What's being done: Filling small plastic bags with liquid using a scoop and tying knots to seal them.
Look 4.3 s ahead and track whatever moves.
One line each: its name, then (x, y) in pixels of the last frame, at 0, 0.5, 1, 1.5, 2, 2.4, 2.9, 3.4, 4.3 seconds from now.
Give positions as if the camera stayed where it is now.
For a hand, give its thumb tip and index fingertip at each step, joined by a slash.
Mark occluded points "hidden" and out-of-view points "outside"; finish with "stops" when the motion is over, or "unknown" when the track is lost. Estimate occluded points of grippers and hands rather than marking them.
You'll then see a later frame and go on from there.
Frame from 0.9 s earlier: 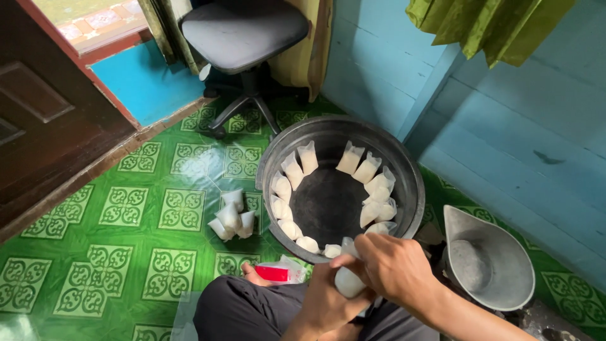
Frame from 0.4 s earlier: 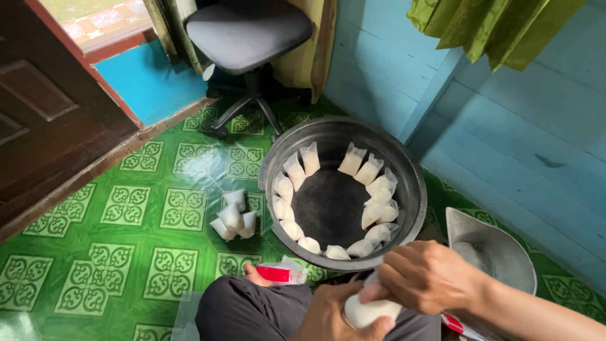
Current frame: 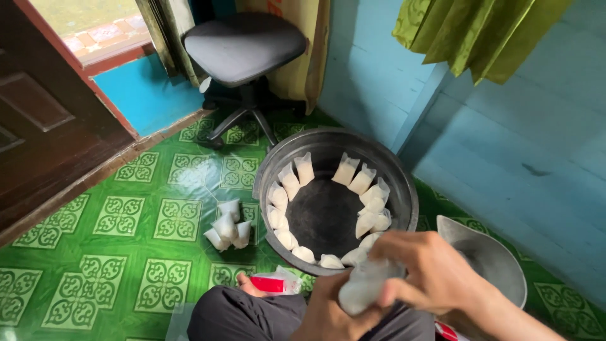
small plastic bag with white filling: (363, 289) (351, 279) (352, 272) (344, 265) (351, 269) (349, 276) (353, 273) (352, 271) (352, 277)
left hand: (390, 300)/(379, 299) (372, 288)/(361, 284) (346, 263)/(347, 260) (336, 259)/(337, 256) (354, 282)/(342, 248) (340, 279)/(333, 267) (338, 263)/(335, 266) (337, 265)/(335, 265) (341, 269)/(336, 268)
right hand: (385, 299)/(372, 261) (367, 261)/(370, 266) (368, 259)/(363, 261) (354, 258)/(354, 259) (355, 258)/(355, 258) (356, 263)/(356, 262) (366, 266)/(366, 267) (347, 280)/(355, 259) (359, 269)/(365, 269)

